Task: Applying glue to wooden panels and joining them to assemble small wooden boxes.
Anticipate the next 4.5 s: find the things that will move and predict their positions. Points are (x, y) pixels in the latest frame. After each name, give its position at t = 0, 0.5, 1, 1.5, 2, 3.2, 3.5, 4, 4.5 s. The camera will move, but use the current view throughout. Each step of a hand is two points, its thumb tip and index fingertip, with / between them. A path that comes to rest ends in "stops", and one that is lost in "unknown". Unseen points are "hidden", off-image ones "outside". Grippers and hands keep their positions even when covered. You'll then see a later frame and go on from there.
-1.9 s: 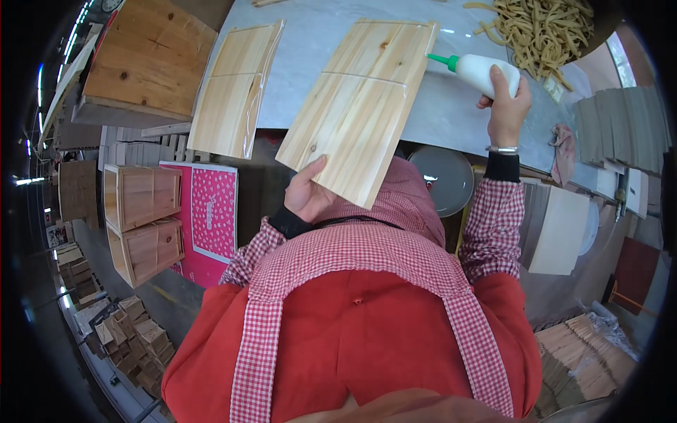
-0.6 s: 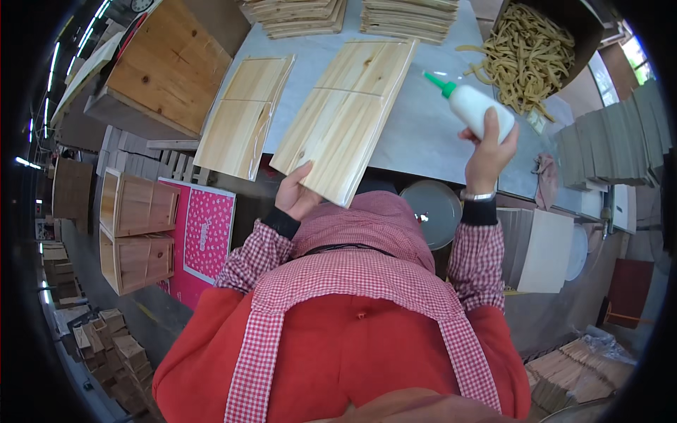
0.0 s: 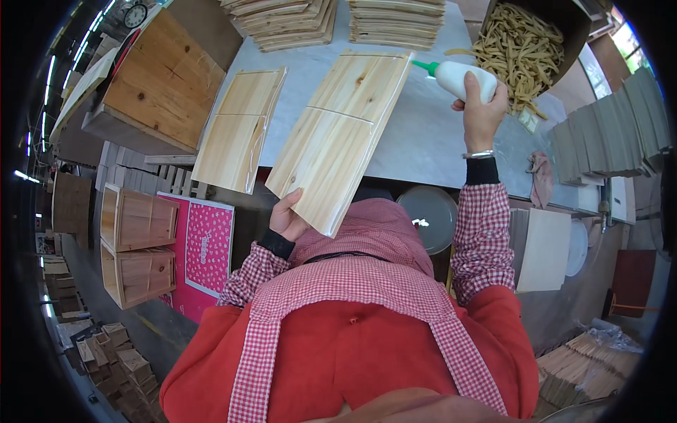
white glue bottle with green nozzle: (461, 80) (523, 140) stops
grooved wooden side panel: (338, 137) (328, 124) (327, 112) (323, 114) (294, 110) (250, 136) (272, 116) (310, 110) (306, 105)
left hand: (299, 191)/(313, 178) (289, 180)/(306, 170) (288, 170)/(304, 158) (294, 176)/(311, 161) (286, 178)/(294, 153) (260, 192)/(250, 166) (286, 171)/(267, 147) (318, 175)/(307, 156) (315, 174)/(303, 153)
right hand: (472, 75)/(481, 79) (523, 143)/(532, 154) (539, 135)/(543, 141) (552, 136)/(559, 134) unknown

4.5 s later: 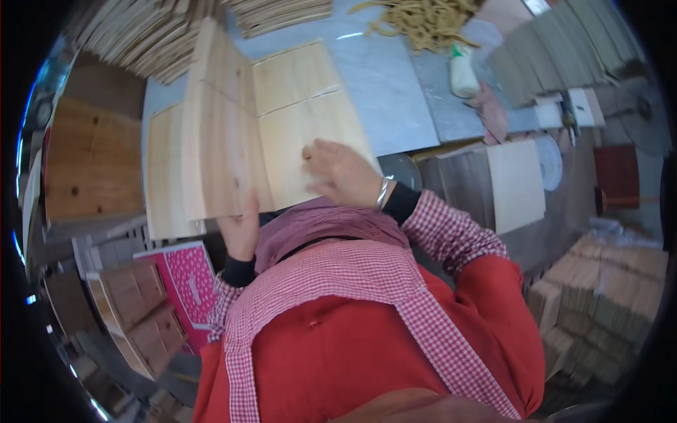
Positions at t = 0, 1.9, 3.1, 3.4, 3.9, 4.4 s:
grooved wooden side panel: (222, 127) (234, 102) (229, 123) (226, 130) stops
small square wooden end panel: hidden hidden (292, 40) (290, 37) (278, 27) (279, 28)
left hand: (256, 191)/(238, 175) (266, 171)/(268, 172) (261, 183)/(250, 171) (259, 188)/(248, 175) (261, 196)/(247, 181) (261, 197)/(247, 183)

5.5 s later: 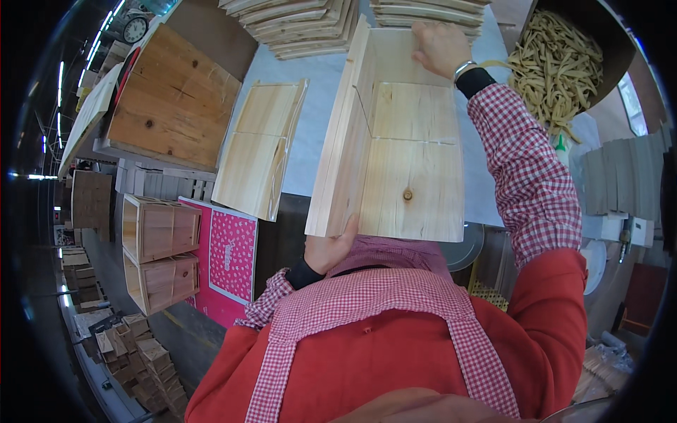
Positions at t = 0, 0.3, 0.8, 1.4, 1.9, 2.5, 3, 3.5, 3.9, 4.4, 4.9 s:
grooved wooden side panel: (344, 137) (346, 137) (346, 146) (346, 146) (346, 146) (346, 146) (346, 146) (346, 146) (342, 154) (347, 145) (346, 138)
thin square divider board: hidden hidden (581, 291) (559, 290) (558, 288) (562, 247) (416, 132) (406, 137) (411, 132) (412, 120) (409, 119)
left hand: (354, 219)/(345, 199) (351, 216)/(341, 194) (331, 252)/(334, 243) (537, 289)/(536, 289) (548, 301)/(549, 297) (533, 241)/(540, 225) (350, 260)/(359, 243) (318, 241)/(322, 224) (342, 238)/(322, 195) (362, 216)/(348, 217) (356, 215)/(342, 224)
right hand: (417, 53)/(421, 33) (424, 50)/(424, 35) (550, 173)/(565, 174) (566, 274)/(576, 276) (569, 276)/(579, 278) (598, 274)/(611, 259) (469, 111)/(473, 98) (460, 114)/(465, 105) (460, 109)/(464, 100) (431, 96)/(443, 83) (421, 103)/(439, 89)

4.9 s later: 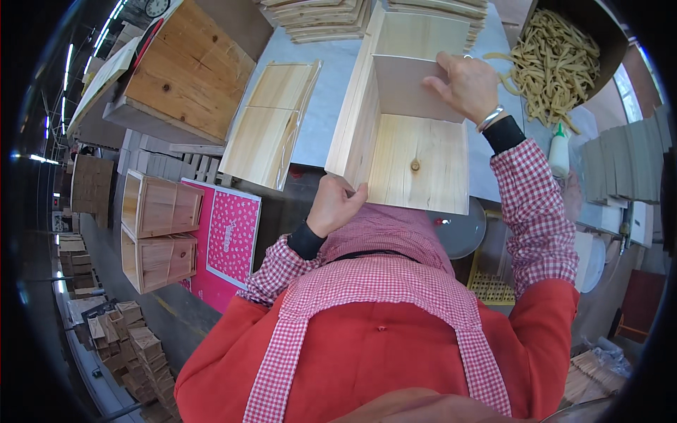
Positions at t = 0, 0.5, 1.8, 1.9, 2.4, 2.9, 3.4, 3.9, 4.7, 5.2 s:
grooved wooden side panel: (358, 109) (364, 106) (374, 117) (374, 117) (354, 102) (327, 128) (323, 138) (321, 139) (336, 124) (349, 116)
small square wooden end panel: (421, 35) (421, 35) (421, 35) (421, 35) (421, 35) (396, 43) (400, 48) (405, 50) (436, 44) (436, 44)
grooved wooden side panel: hidden hidden hidden hidden (590, 153) (518, 154) (498, 151) (483, 152) (486, 134) (490, 129)
left hand: (363, 186)/(349, 196) (365, 193)/(357, 188) (303, 206)/(284, 180) (307, 191)/(292, 162) (353, 27)/(355, 13) (360, 14)/(351, 4) (353, 17)/(352, 21) (350, 18)/(354, 21) (372, 29)/(370, 23) (395, 54)/(389, 61)
right hand: (429, 79)/(446, 68) (423, 12)/(441, 5) unknown

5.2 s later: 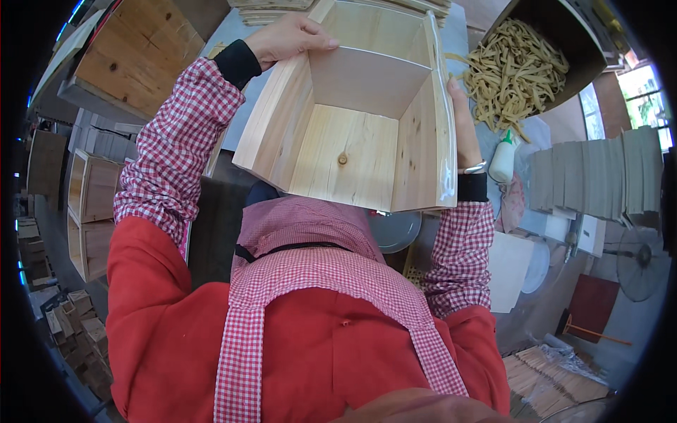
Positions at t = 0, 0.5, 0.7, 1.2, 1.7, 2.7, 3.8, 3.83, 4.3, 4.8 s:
grooved wooden side panel: (280, 106) (279, 110) (279, 114) (281, 118) (280, 116) (289, 111) (302, 108) (302, 108) (290, 104) (309, 104)
small square wooden end panel: (376, 30) (376, 30) (376, 30) (376, 30) (376, 30) (376, 30) (376, 30) (376, 30) (364, 16) (396, 29)
thin square divider board: (366, 81) (367, 82) (365, 82) (364, 83) (366, 83) (367, 85) (369, 84) (369, 83) (365, 73) (380, 70)
grooved wooden side panel: (427, 129) (429, 130) (428, 133) (430, 137) (431, 132) (433, 130) (435, 129) (435, 129) (435, 127) (447, 127)
left hand: (335, 46)/(330, 52) (337, 51)/(325, 59) (335, 51)/(326, 59) (337, 47)/(322, 55) (328, 54)/(324, 55) (347, 36)/(348, 20) (346, 34)/(342, 28) (345, 36)/(342, 28) (288, 40)/(312, 47) (310, 96)/(313, 96)
right hand: (449, 83)/(424, 79) (452, 86)/(441, 99) (452, 85)/(446, 99) (456, 84)/(453, 101) (451, 84)/(446, 98) (457, 67)/(435, 75) (452, 68)/(437, 77) (452, 69)/(437, 78) (447, 105)/(426, 101) (453, 78)/(442, 79)

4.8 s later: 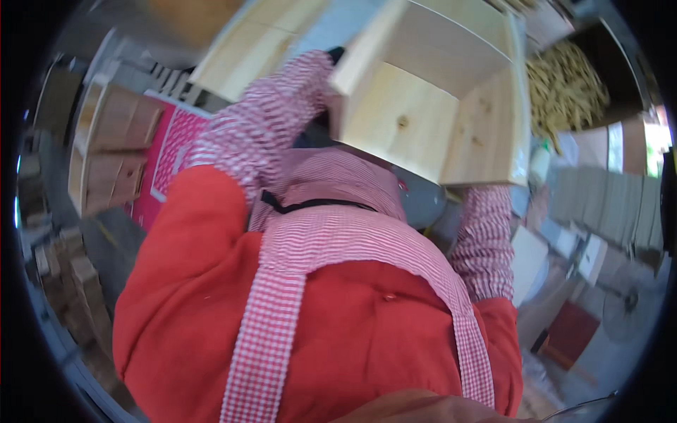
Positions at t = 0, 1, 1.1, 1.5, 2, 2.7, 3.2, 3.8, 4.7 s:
grooved wooden side panel: (362, 66) (305, 149) (309, 145) (326, 132) (341, 121) (342, 118) (340, 120) hidden hidden
grooved wooden side panel with framed back: (259, 37) outside (416, 22) (473, 48) (434, 63) (444, 75) (453, 77) (445, 57) (445, 57)
grooved wooden side panel with dark knot: (404, 114) (397, 136) stops
grooved wooden side panel: (491, 116) (399, 195) stops
tan rubber band: hidden hidden hidden hidden hidden hidden hidden (540, 69) (379, 178)
left hand: (366, 58)/(367, 58) (302, 75)/(315, 29) (397, 86)/(424, 46) (407, 123)/(427, 77) (363, 102)/(368, 56) (338, 91)/(349, 61) (320, 95)/(329, 56) (251, 102)/(256, 73) (375, 224)/(403, 182)
right hand: (507, 75)/(495, 72) (413, 243)/(418, 241) (432, 173)/(441, 125) (497, 135)/(493, 99) (477, 129)/(464, 94) (464, 148)/(476, 115) (498, 165)/(511, 135) (548, 59)/(548, 60) (412, 203)/(416, 202)

